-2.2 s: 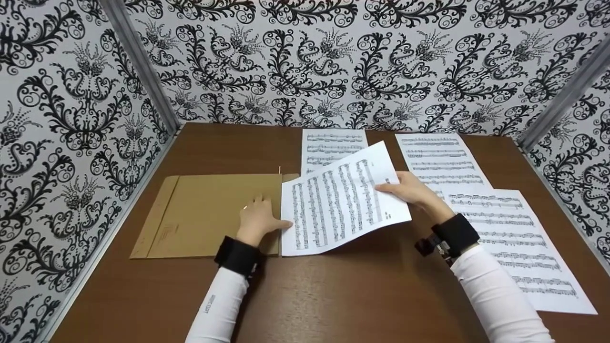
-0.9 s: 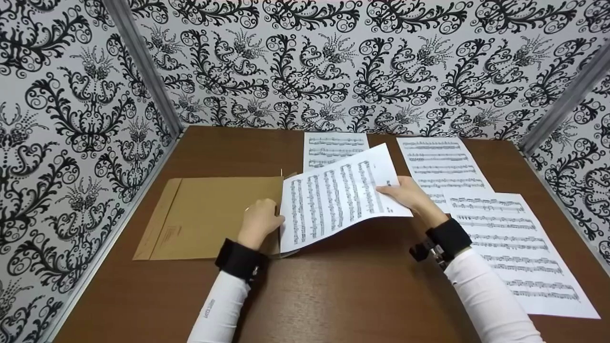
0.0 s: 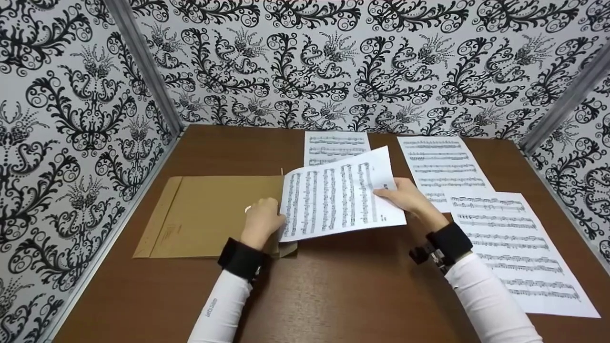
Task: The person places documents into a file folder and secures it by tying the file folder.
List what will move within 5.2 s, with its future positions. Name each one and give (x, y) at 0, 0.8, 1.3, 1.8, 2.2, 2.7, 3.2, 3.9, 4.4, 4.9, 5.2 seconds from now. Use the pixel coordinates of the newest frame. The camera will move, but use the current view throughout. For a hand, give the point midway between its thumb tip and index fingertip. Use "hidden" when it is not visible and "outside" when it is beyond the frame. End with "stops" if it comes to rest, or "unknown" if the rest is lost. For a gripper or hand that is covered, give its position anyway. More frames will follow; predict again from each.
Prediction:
sheet music page with title: (340, 197) (325, 206) (316, 207) (307, 210) (304, 210) stops
right hand: (376, 192) (363, 199) (354, 200) (342, 202) (332, 204) (323, 204) (317, 205) (311, 205) (308, 204) (312, 203) (316, 203)

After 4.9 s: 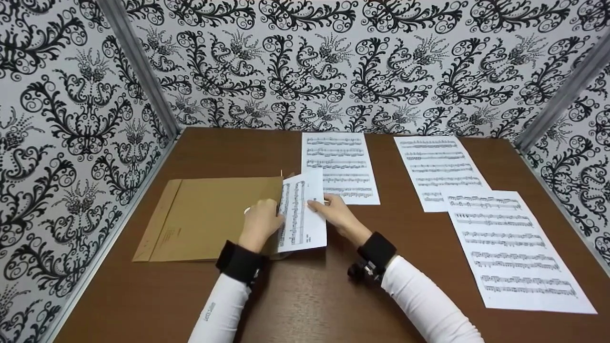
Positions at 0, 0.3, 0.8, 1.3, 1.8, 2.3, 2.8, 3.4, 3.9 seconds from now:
right hand: (309, 204) (314, 204) (314, 210) (310, 211) (305, 212) (300, 210) (299, 215) (293, 216) (288, 217)

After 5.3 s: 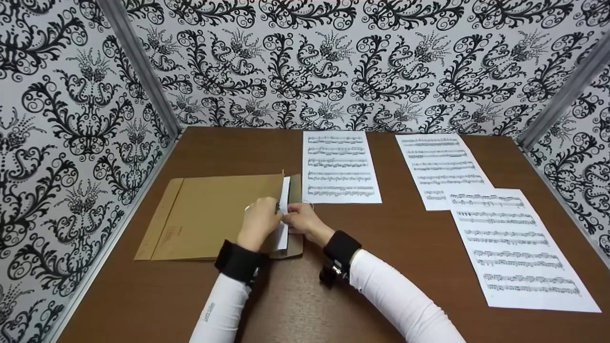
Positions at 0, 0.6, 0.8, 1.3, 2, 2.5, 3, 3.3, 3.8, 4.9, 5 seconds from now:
right hand: (282, 219) (277, 217) (277, 217) (277, 215) (272, 217) (271, 219) (272, 218) (274, 216) (285, 217) (318, 215) (323, 214)

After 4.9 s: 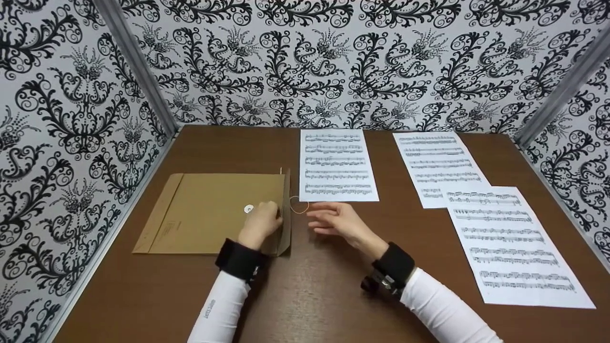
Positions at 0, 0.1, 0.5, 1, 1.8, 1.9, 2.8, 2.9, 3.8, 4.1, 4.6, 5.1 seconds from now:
sheet music page: (335, 163) (335, 163) (335, 163) (335, 163) (335, 163) (335, 163) (348, 177) (349, 178) (363, 203) (364, 209) (364, 217) (363, 219)
left hand: (279, 222) (280, 222) (293, 207) (329, 217) (330, 217) (331, 217) (338, 235) (339, 237) (351, 268) (354, 280) (355, 292) (351, 276)
right hand: (316, 213) (320, 213) (336, 211) (353, 211) (362, 214) (363, 214) (374, 230) (375, 232) (387, 264) (390, 273) (393, 284) (396, 263)

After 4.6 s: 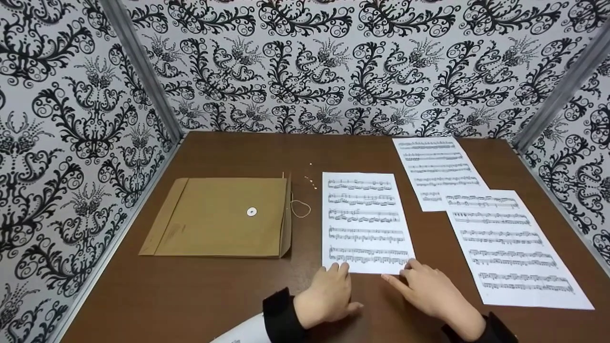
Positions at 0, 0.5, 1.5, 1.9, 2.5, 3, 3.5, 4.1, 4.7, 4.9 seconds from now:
sheet music page: (364, 219) (363, 221) (363, 221) (363, 221) (364, 221) (365, 220) (366, 219) (366, 216) (367, 207) (371, 203)
left hand: (356, 293) (351, 277) (337, 255) (337, 255) (337, 254) (337, 254) (337, 255) (335, 254) (331, 246) (331, 245)
right hand: (392, 285) (395, 264) (391, 227) (394, 225) (405, 220) (400, 221) (397, 220) (398, 217) (402, 211) (406, 208)

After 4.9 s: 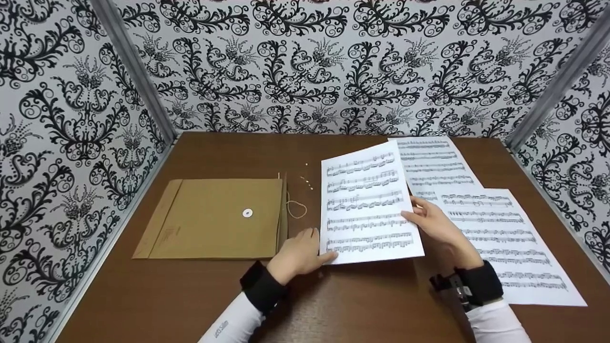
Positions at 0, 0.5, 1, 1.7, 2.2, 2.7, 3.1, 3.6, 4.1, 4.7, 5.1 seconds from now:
sheet music page: (367, 203) (368, 200) (370, 198) (369, 195) (365, 195) (365, 207) (359, 216) (349, 222) (345, 222) (349, 219) (353, 207)
left hand: (328, 246) (331, 234) (334, 225) (324, 216) (318, 212) (313, 215) (304, 215) (294, 214) (292, 214) (293, 211) (292, 200)
right hand: (402, 208) (404, 206) (404, 205) (402, 202) (399, 202) (402, 201) (409, 197) (411, 196) (407, 201) (409, 200) (418, 195)

